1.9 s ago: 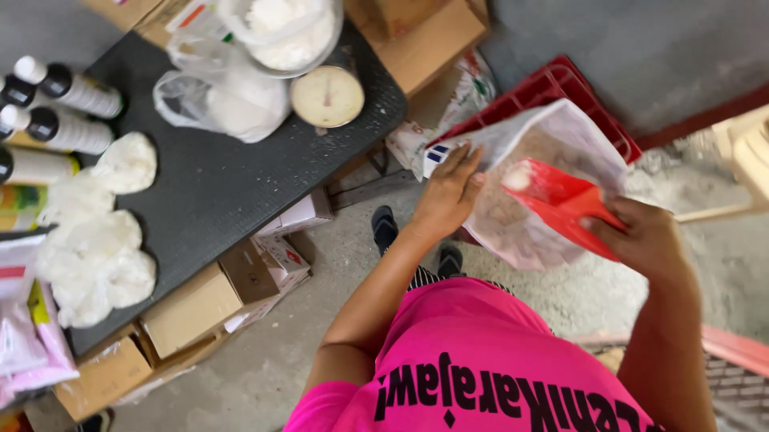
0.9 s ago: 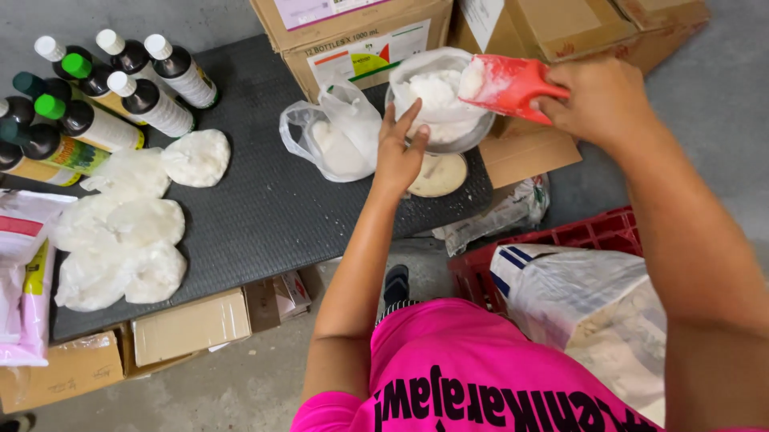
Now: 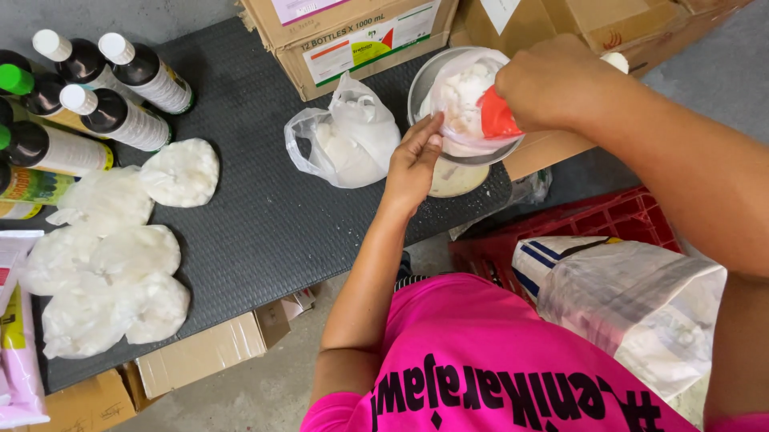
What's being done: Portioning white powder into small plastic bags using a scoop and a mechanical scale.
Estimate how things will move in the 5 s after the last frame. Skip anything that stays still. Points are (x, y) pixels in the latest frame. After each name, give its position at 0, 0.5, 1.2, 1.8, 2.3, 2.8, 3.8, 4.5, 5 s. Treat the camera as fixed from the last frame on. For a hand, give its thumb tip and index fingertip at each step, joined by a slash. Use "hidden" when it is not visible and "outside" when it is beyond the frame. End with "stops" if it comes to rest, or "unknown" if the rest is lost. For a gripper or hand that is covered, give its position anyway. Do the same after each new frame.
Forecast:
red plastic scoop: (497, 114) (516, 88) (747, 295) (700, 356) (639, 316) (635, 310) (709, 332) (548, 86) (534, 68)
left hand: (438, 137)/(442, 116) (437, 136)/(434, 112) (642, 296)/(645, 252) (664, 363)/(678, 324) (655, 359)/(683, 329) (653, 360)/(677, 331) (615, 302)/(630, 266) (458, 144)/(447, 105) (459, 140)/(450, 102)
right hand: (530, 107)/(528, 101) (550, 108)/(556, 86) outside (710, 382)/(719, 377) (644, 334)/(652, 328) (637, 327)/(646, 323) (756, 364)/(750, 356) (568, 108)/(581, 85) (552, 106)/(560, 100)

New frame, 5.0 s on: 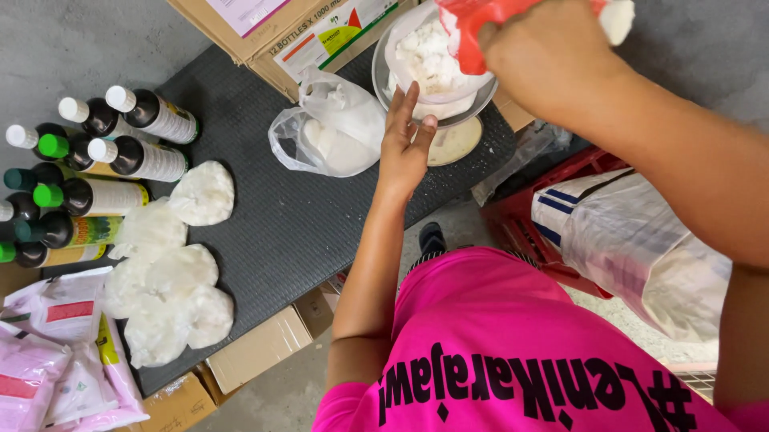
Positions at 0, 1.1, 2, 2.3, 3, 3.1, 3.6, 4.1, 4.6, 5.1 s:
red plastic scoop: (478, 26) outside (718, 275) (704, 263) (730, 271) (751, 277) outside (654, 132) (467, 42) (454, 29)
left hand: (432, 118)/(414, 82) (710, 243)/(708, 189) (718, 304)/(744, 263) (726, 304)/(744, 261) (714, 301)/(739, 262) (715, 296)/(736, 256) (676, 249)/(690, 206) (456, 150)/(441, 111) (424, 108)/(409, 69) (423, 113)/(406, 77)
right hand: (508, 60)/(515, 51) outside (719, 295)/(725, 283) (700, 283)/(712, 274) (729, 289)/(745, 282) (752, 299)/(762, 289) outside (705, 148)/(734, 149) (491, 72)/(489, 57) (483, 69)/(484, 61)

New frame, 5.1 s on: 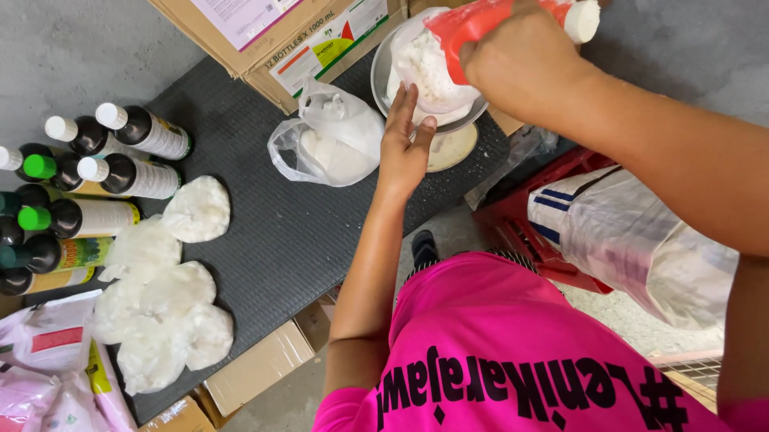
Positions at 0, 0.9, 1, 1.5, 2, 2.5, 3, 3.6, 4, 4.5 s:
red plastic scoop: (469, 31) (541, 59) (544, 54) (605, 73) outside (721, 283) (721, 283) hidden hidden hidden
small plastic bag of white powder: (428, 72) (428, 72) (428, 72) (428, 72) (428, 72) (428, 72) (428, 72) (441, 52) (437, 50) (473, 44)
left hand: (432, 118)/(414, 83) (436, 148)/(420, 108) (437, 155)/(420, 115) (450, 182)/(430, 143) (705, 285)/(718, 245) (623, 256)/(626, 219) (446, 123)/(433, 83) (404, 48)/(392, 7) (541, 46)/outside (481, 39)/(437, 6)
right hand: (495, 71)/(496, 64) (551, 90)/(555, 80) (557, 100)/(566, 91) (615, 103)/(634, 100) outside (735, 258)/(758, 247) (534, 62)/(546, 46) outside (454, 61)/(437, 20) outside

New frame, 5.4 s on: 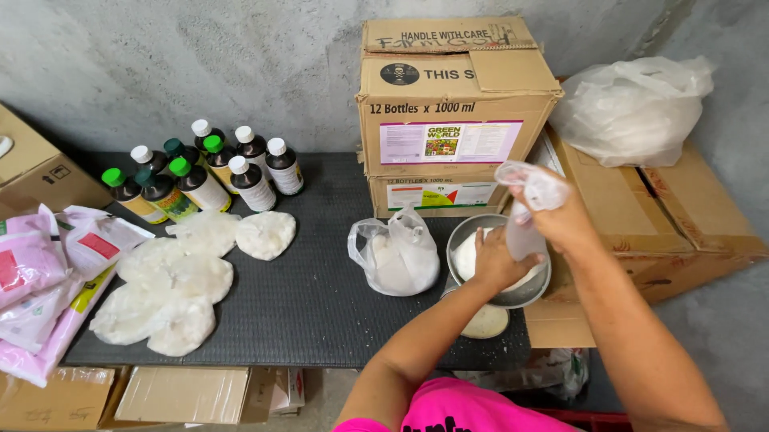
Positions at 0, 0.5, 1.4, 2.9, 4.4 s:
small plastic bag of white powder: (507, 246) (496, 241) (495, 266) (497, 255) (490, 252)
left hand: (545, 267)/(512, 216) (521, 239)/(522, 211) (521, 257)/(515, 249) (504, 244)/(504, 237) (510, 240)/(505, 237)
right hand: (511, 189)/(512, 172) (456, 250)/(441, 184) (555, 287)/(559, 274) (506, 232)/(510, 242) (511, 237)/(517, 233)

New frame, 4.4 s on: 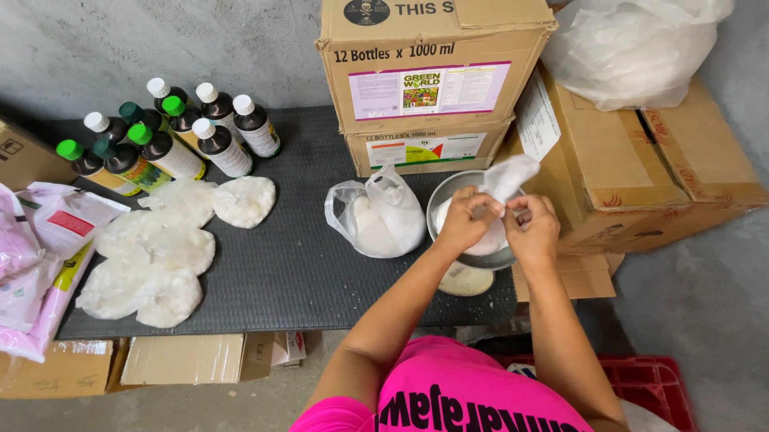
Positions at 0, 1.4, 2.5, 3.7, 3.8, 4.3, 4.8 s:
small plastic bag of white powder: (483, 223) (432, 217) (259, 203) (255, 210) (247, 208) (249, 217) (249, 217)
left hand: (503, 213)/(498, 210) (406, 217)/(405, 206) (241, 197)/(240, 187) (248, 212)/(220, 193) (255, 199)/(230, 178) (362, 161)/(372, 158) (370, 189)/(377, 185)
right hand: (504, 210)/(511, 206) (432, 213)/(434, 218) (232, 181)/(234, 181) (259, 217)/(251, 188) (262, 216)/(254, 186) (373, 176)/(372, 171) (388, 222)/(409, 197)

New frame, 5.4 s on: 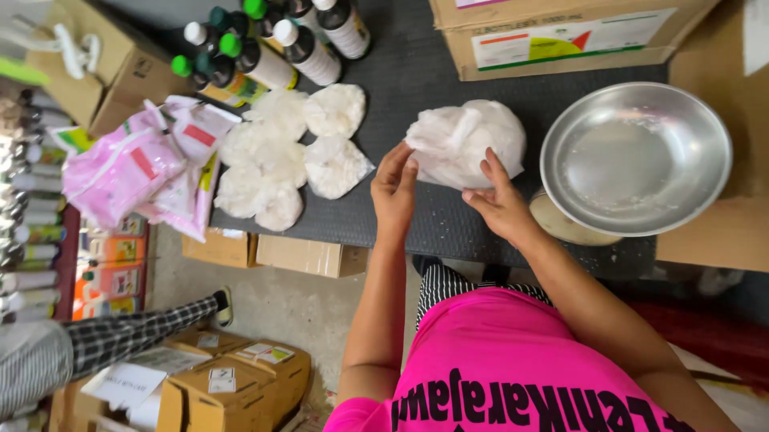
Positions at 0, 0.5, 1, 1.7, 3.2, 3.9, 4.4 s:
empty clear plastic bag: (430, 138) (424, 194) (373, 282) (359, 328) (391, 323) (415, 305) (634, 226)
left hand: (413, 162)/(413, 145) (414, 214)/(414, 211) (350, 294)/(347, 285) (368, 351)/(357, 336) (346, 312)/(351, 306) (345, 304)/(346, 280) (544, 225)/(544, 199)
right hand: (468, 196)/(490, 153) (437, 211)/(439, 191) (398, 282)/(400, 281) (386, 324)/(385, 311) (410, 328)/(412, 320) (488, 311)/(478, 300) (714, 241)/outside

